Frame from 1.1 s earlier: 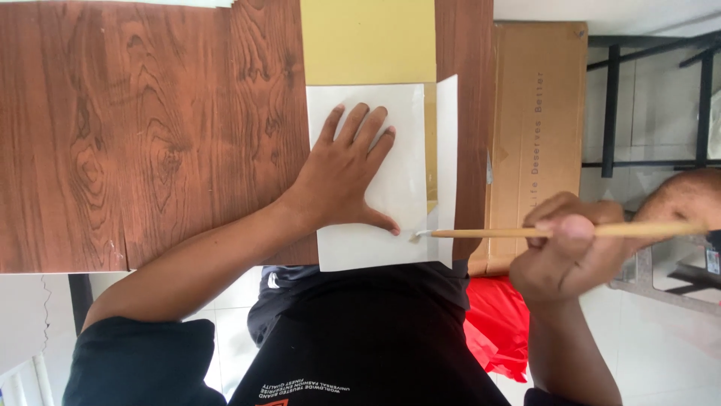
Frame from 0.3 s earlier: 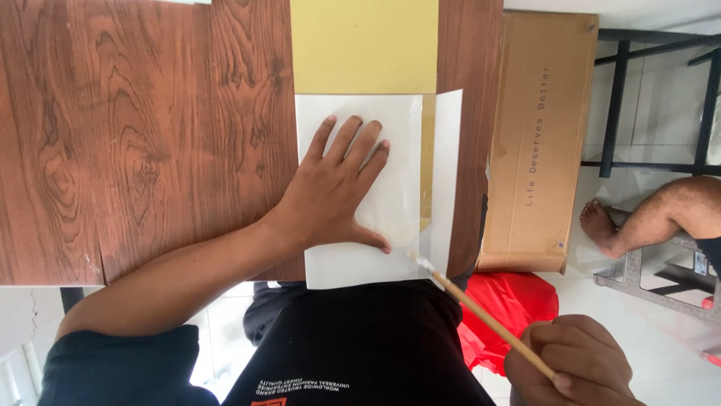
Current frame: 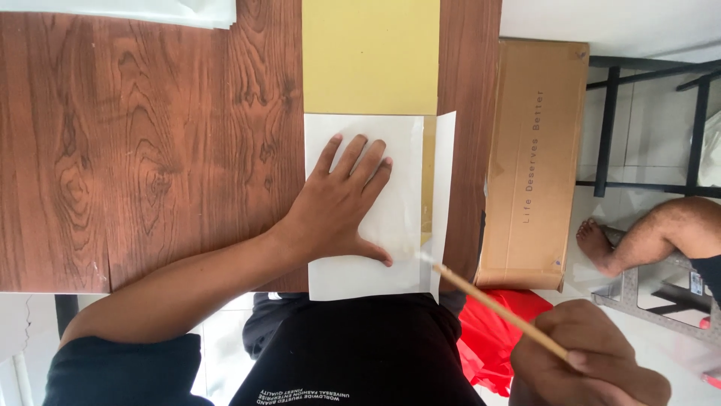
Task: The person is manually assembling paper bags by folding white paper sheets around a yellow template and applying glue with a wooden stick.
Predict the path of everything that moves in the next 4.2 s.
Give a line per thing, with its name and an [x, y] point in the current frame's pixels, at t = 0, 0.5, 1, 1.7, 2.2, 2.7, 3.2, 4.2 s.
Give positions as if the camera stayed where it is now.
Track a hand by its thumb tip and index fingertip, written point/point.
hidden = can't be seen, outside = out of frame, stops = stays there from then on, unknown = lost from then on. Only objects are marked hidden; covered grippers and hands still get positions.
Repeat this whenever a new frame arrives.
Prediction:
wooden glue brush: [513, 319] [508, 314] [499, 335] [601, 113] outside outside outside hidden
left hand: [393, 268]/[381, 162] [394, 266]/[382, 161] [394, 267]/[382, 161] [393, 229]/[383, 161] [385, 217]/[380, 165] [383, 216]/[380, 164] [386, 215]/[394, 147] [400, 211]/[409, 139]
right hand: [604, 356]/[582, 366] [570, 367]/[549, 340] [584, 364]/[552, 376] outside/[714, 145] outside outside [464, 242]/[463, 196] [424, 281]/[424, 283]

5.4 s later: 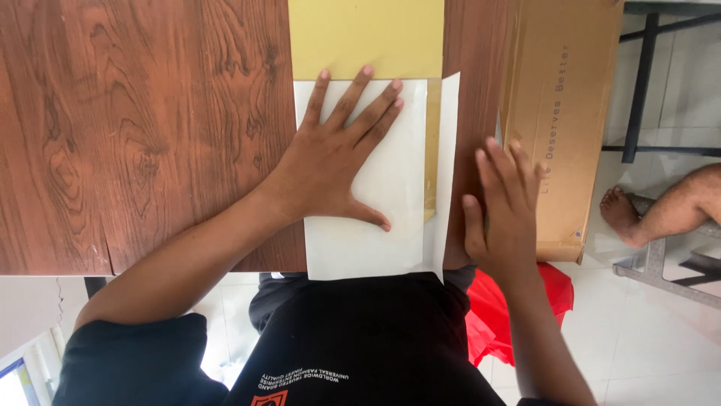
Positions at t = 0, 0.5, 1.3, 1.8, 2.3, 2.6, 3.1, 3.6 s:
right hand: [473, 196]/[478, 157] [437, 169]/[436, 118] [433, 169]/[433, 117] [430, 170]/[430, 117] [423, 170]/[414, 118] [422, 152]/[414, 131] [417, 135]/[417, 136] [406, 187]/[418, 131]

